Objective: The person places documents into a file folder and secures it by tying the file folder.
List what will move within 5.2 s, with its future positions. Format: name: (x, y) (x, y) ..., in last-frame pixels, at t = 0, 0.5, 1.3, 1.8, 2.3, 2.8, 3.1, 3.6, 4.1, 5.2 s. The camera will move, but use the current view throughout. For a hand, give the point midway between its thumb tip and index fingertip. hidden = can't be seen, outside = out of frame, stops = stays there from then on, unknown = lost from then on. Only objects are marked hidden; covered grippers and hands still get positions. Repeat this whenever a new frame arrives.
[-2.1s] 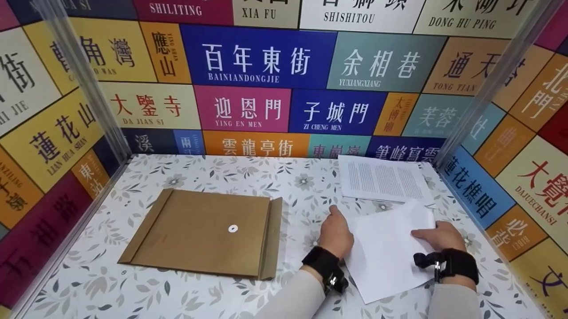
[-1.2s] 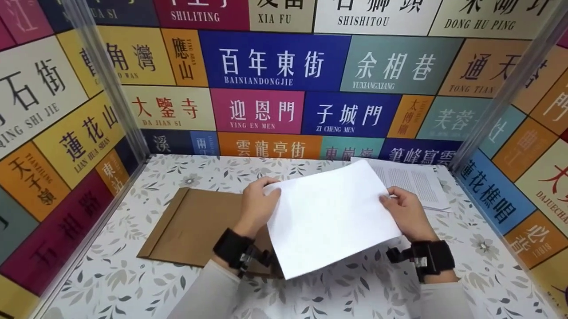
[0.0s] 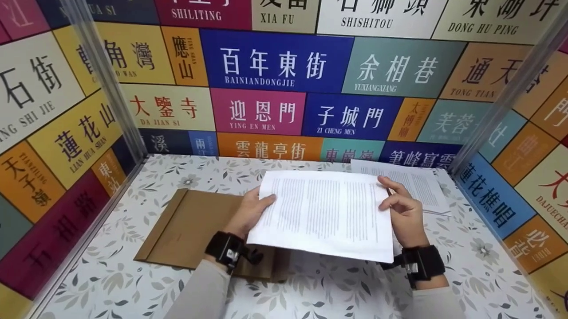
thin white printed document: (323, 214) (325, 204) (324, 203) (341, 203) (342, 220) (324, 222) (294, 226) (292, 234) (294, 233) (292, 226)
left hand: (281, 187) (280, 180) (272, 185) (279, 221) (278, 217) (277, 211) (281, 213) (288, 232) (282, 220) (281, 218)
right hand: (384, 203) (387, 183) (380, 192) (394, 193) (391, 200) (370, 204) (346, 209) (336, 217) (338, 220) (330, 223)

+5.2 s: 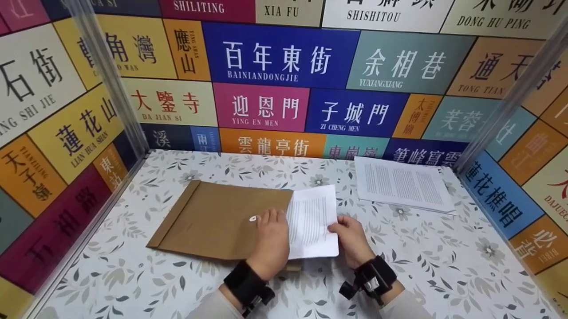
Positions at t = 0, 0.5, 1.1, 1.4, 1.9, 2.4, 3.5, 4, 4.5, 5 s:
brown string-tie file envelope: (225, 224) (233, 227) (247, 233) (248, 234) (255, 236) stops
thin white printed document: (295, 223) (304, 233) (311, 221) hidden hidden hidden hidden hidden hidden hidden
thicker white printed document: (403, 184) (403, 184) (403, 184) (403, 184) (403, 184) (403, 184) (403, 184) (411, 184) (432, 170) (397, 219)
left hand: (284, 216) (293, 220) (309, 235) (315, 240) (310, 238) (317, 254) (371, 186) (373, 196) (366, 181) (312, 175)
right hand: (333, 221) (317, 230) (316, 238) (314, 239) (332, 232) (372, 212) (447, 197) (451, 205) (466, 190) (429, 190)

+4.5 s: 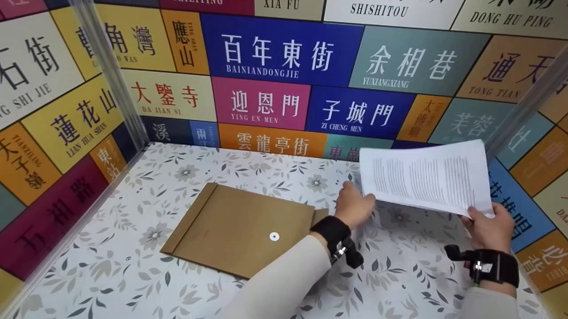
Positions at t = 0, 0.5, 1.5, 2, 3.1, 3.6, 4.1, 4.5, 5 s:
brown string-tie file envelope: (246, 233) (246, 233) (246, 233) (246, 233) (246, 233) (246, 233) (246, 233) (244, 233) (236, 224)
thicker white printed document: (424, 179) (371, 227) (316, 227) (297, 179) (353, 182) (377, 192) (388, 197) (391, 200) (369, 212)
left hand: (363, 184) (306, 176) (297, 180) (268, 165) (272, 171) (311, 215) (309, 240) (308, 234) (299, 207)
right hand: (470, 199) (429, 198) (383, 189) (375, 194) (416, 185) (442, 183) (454, 186) (455, 187) (431, 188)

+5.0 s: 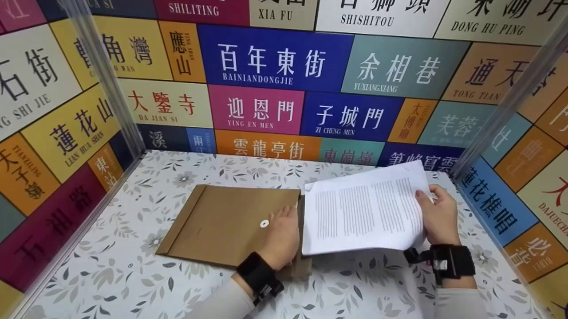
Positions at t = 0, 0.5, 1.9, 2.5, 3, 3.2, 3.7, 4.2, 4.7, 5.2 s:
brown string-tie file envelope: (236, 228) (233, 226) (237, 228) (243, 230) (244, 228) (246, 229) (255, 234) stops
thicker white printed document: (365, 211) (352, 220) (310, 233) (316, 235) (316, 233) (318, 232) hidden hidden hidden hidden
left hand: (297, 209) (294, 205) (300, 210) (306, 235) (306, 222) (310, 223) (320, 240) (325, 242) (311, 261) (314, 264)
right hand: (422, 187) (404, 190) (336, 209) (336, 219) (333, 225) (327, 227) (322, 231) (325, 229) (332, 224) (337, 221)

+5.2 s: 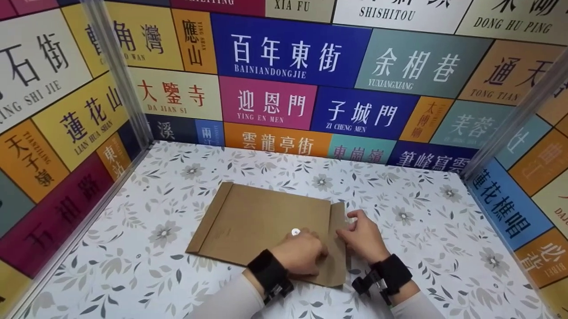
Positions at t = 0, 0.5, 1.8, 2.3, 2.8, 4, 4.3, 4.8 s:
brown string-tie file envelope: (268, 230) (265, 229) (273, 232) (290, 237) (297, 253) (320, 271) stops
left hand: (323, 261) (312, 249) (298, 238) (292, 241) (303, 255) (304, 234) (304, 238) (301, 240)
right hand: (347, 219) (331, 227) (323, 247) (336, 247) (336, 235) (338, 233) (340, 214) (325, 210)

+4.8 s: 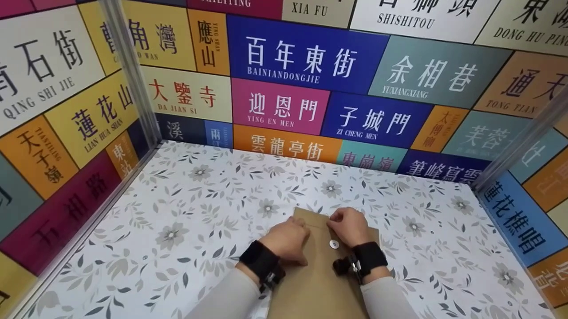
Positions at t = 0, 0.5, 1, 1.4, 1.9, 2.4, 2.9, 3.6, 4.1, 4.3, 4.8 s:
left hand: (310, 248) (309, 248) (310, 247) (310, 247) (310, 246) (310, 247) (312, 240) (298, 206) (297, 211) (297, 214) (309, 218)
right hand: (335, 217) (337, 218) (339, 215) (337, 211) (338, 198) (338, 189) (338, 189) (325, 203) (317, 222) (320, 211) (343, 185)

